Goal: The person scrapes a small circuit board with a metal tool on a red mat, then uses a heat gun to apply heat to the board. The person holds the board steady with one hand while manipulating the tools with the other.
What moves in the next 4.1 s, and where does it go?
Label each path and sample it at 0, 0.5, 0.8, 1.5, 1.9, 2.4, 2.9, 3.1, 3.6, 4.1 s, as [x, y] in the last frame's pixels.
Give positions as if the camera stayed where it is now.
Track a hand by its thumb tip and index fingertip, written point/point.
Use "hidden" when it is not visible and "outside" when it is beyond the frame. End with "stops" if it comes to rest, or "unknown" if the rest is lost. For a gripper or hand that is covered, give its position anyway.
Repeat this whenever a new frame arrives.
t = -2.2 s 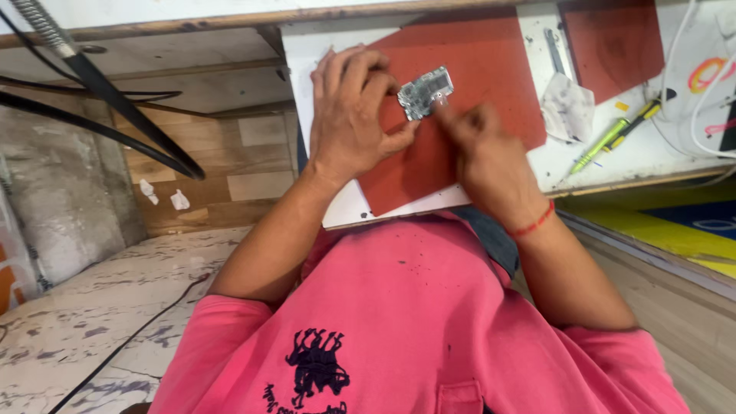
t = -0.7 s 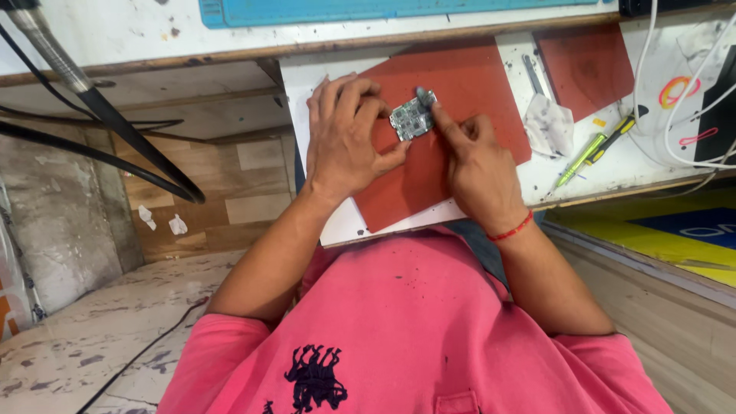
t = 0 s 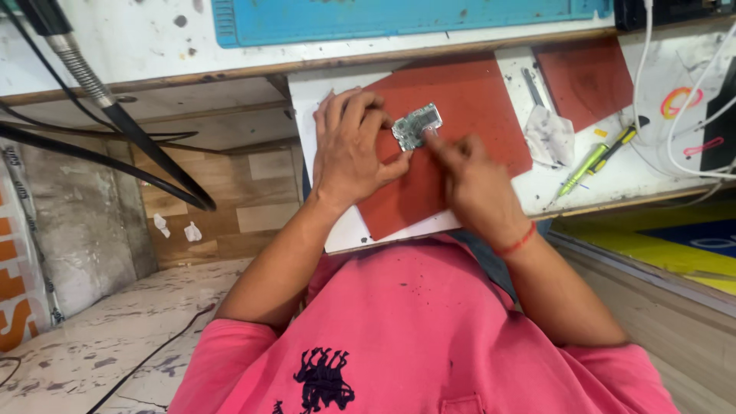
small purple-handled brush: [425, 135] [423, 137] [429, 133] [424, 150] [441, 106] [443, 110] [444, 107] [439, 132] [438, 117] [440, 112]
right hand: [450, 165]/[426, 132] [448, 163]/[419, 129] [446, 158]/[429, 129] [454, 165]/[420, 130] [452, 145]/[443, 115] [462, 149]/[446, 116] [464, 146]/[446, 114] [458, 153]/[439, 122] stops

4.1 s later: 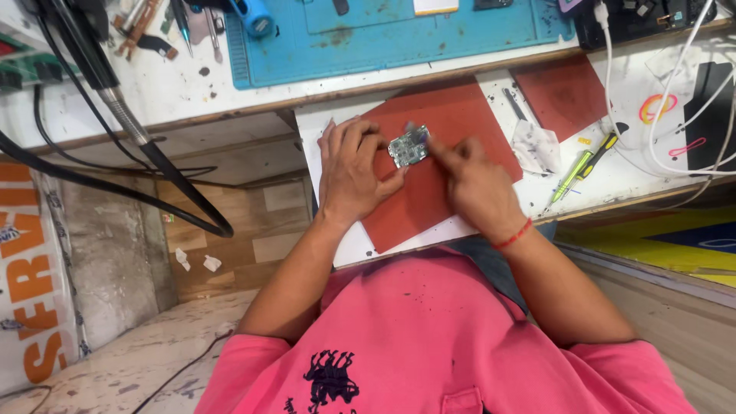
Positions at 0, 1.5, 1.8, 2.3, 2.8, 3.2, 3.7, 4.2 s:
small purple-handled brush: [425, 138] [424, 128] [421, 128] [429, 130] [427, 156] [430, 155] [413, 162] [415, 161]
right hand: [448, 174]/[424, 146] [449, 174]/[423, 145] [445, 168]/[421, 141] [454, 177]/[425, 147] [456, 193]/[429, 157] [451, 179]/[431, 148] [444, 184]/[419, 155] [438, 180]/[416, 152]

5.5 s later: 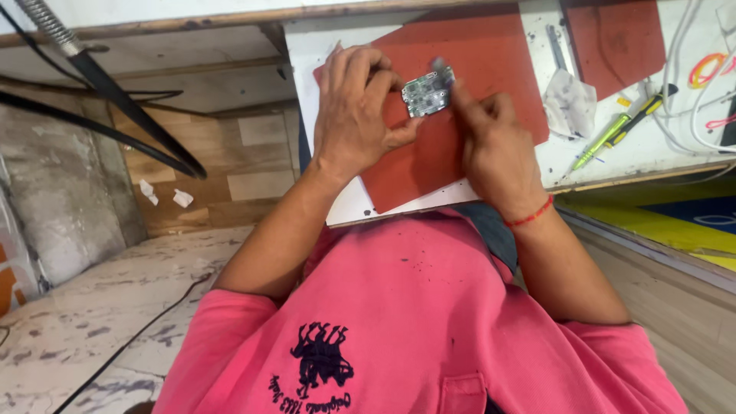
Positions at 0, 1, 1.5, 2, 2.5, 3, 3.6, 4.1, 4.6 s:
small purple-handled brush: [452, 82] [456, 82] [447, 107] [442, 98] [441, 92] [445, 92] [433, 115] [431, 109] [439, 94]
right hand: [467, 133]/[450, 98] [474, 137]/[451, 100] [472, 142]/[445, 102] [475, 137]/[449, 96] [464, 134]/[449, 100] [467, 137]/[449, 101] [457, 139]/[434, 110] [451, 140]/[432, 108] [455, 125]/[443, 96]

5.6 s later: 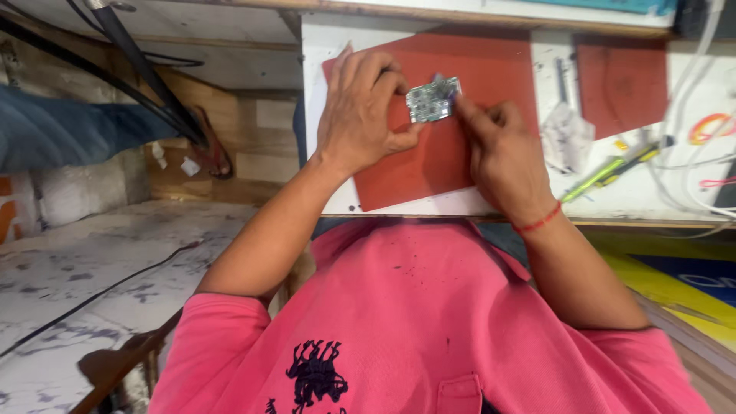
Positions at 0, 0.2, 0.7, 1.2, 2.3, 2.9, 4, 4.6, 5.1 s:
small green circuit board: [434, 100] [426, 98] [421, 101] [426, 103] [425, 110] [425, 102] [423, 100] [413, 102] [412, 97]
small purple-handled brush: [453, 98] [456, 93] [443, 82] [442, 102] [436, 103] [427, 120] [444, 97] [428, 98] [420, 118]
left hand: [418, 130]/[402, 92] [414, 125]/[395, 92] [410, 124]/[391, 96] [410, 129]/[391, 97] [408, 136]/[388, 103] [414, 133]/[392, 99] [409, 127]/[393, 94] [400, 131]/[380, 98] [397, 127]/[378, 93]
right hand: [475, 141]/[453, 103] [483, 137]/[455, 99] [469, 125]/[448, 88] [471, 137]/[440, 99] [461, 130]/[435, 99] [458, 153]/[433, 117] [468, 140]/[447, 88] [461, 139]/[435, 94] [454, 153]/[427, 114]

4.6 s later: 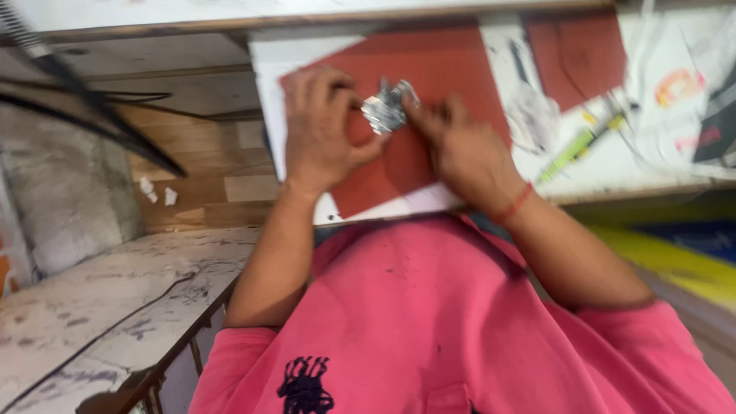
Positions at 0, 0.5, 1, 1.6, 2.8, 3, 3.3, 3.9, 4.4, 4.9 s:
small purple-handled brush: [403, 100] [398, 122] [390, 116] [410, 100] [397, 130] [390, 108] [406, 114] [411, 90] [409, 80] [416, 89]
left hand: [381, 137]/[355, 108] [376, 133]/[351, 103] [379, 136]/[352, 109] [392, 137]/[357, 106] [383, 133]/[355, 93] [385, 133]/[361, 93] [384, 133]/[366, 97] [390, 129]/[367, 97] [384, 130]/[367, 101] [382, 131]/[363, 103]
right hand: [441, 135]/[408, 95] [437, 150]/[404, 117] [429, 146]/[393, 115] [443, 132]/[411, 102] [426, 148]/[385, 111] [431, 140]/[394, 109] [443, 137]/[408, 108] [450, 123]/[412, 91] [443, 118]/[416, 91] [449, 124]/[419, 91]

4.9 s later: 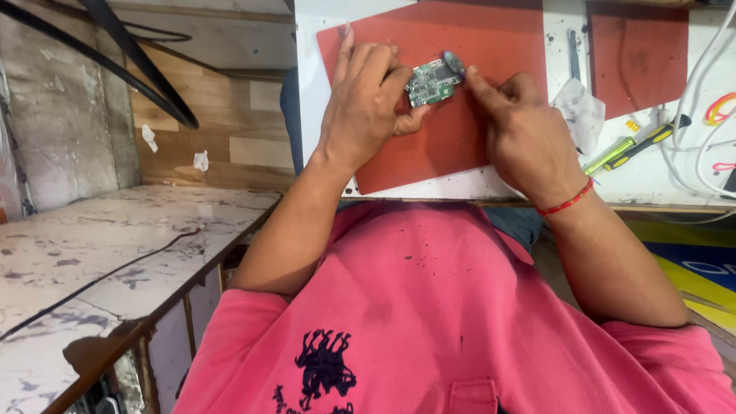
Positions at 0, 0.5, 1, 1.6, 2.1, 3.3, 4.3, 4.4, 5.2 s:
small purple-handled brush: [465, 72] [452, 70] [455, 57] [437, 102] [448, 88] [453, 90] [459, 72] [450, 82] [438, 91]
right hand: [493, 116]/[468, 76] [493, 116]/[458, 72] [490, 112]/[460, 66] [473, 137]/[446, 98] [484, 128]/[454, 91] [486, 131]/[455, 89] [481, 110]/[459, 74] [481, 122]/[452, 85] [474, 128]/[439, 88]

